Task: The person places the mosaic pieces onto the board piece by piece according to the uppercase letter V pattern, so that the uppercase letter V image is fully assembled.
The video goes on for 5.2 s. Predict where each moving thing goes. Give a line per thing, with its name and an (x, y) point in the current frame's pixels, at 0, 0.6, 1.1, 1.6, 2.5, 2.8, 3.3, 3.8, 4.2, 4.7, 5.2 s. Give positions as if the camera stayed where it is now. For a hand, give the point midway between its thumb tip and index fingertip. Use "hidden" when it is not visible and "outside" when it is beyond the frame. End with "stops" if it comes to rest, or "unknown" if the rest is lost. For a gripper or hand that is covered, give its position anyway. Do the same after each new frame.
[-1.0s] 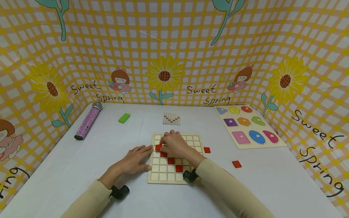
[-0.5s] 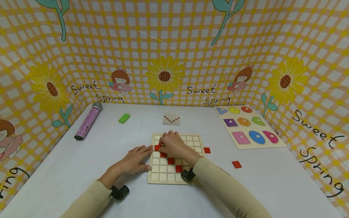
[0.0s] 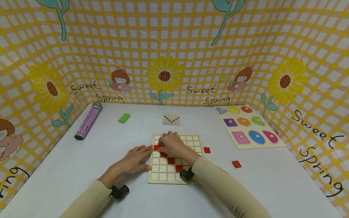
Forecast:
red square mosaic tile: (207, 150) (207, 150) (207, 150) (207, 150) (207, 150) (207, 150) (207, 150) (207, 152) (199, 156) (191, 161) (187, 161)
right hand: (169, 147) (172, 145) (189, 145) (208, 147) (217, 149) (217, 150) (217, 150) (216, 151) (209, 156) (200, 160) (196, 161)

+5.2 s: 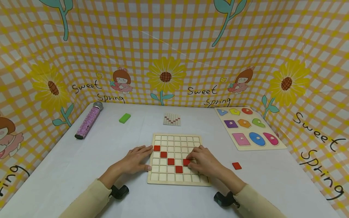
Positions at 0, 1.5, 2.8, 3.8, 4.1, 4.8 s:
right hand: (196, 162) (196, 162) (229, 161) (245, 165) stops

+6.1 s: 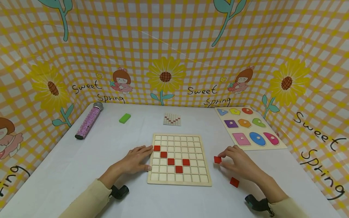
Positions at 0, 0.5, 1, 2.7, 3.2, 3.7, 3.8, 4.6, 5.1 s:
red square mosaic tile: (218, 160) (200, 156) (194, 155) stops
right hand: (227, 160) (210, 157) (204, 155) (203, 155) (203, 155) (203, 155) (203, 155) (224, 161) (237, 174)

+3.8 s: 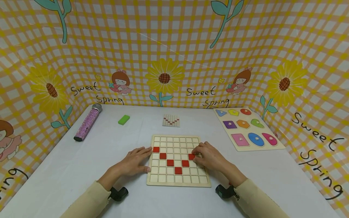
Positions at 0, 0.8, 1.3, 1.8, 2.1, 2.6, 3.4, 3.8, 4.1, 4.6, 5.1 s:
red square mosaic tile: (233, 183) (233, 183) (233, 183) (233, 182) (233, 182) (233, 182) (234, 181) (234, 181) (233, 177) (217, 164) (203, 154)
right hand: (202, 156) (223, 161) (236, 174) (239, 181) (240, 182) (242, 181) (243, 182) (243, 181) (242, 177) (227, 164) (213, 154)

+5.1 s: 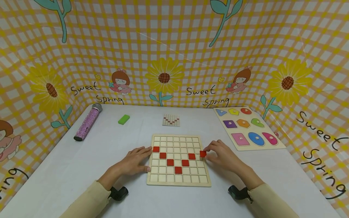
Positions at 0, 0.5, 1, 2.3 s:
right hand: (213, 154) (209, 150) (208, 150) unknown

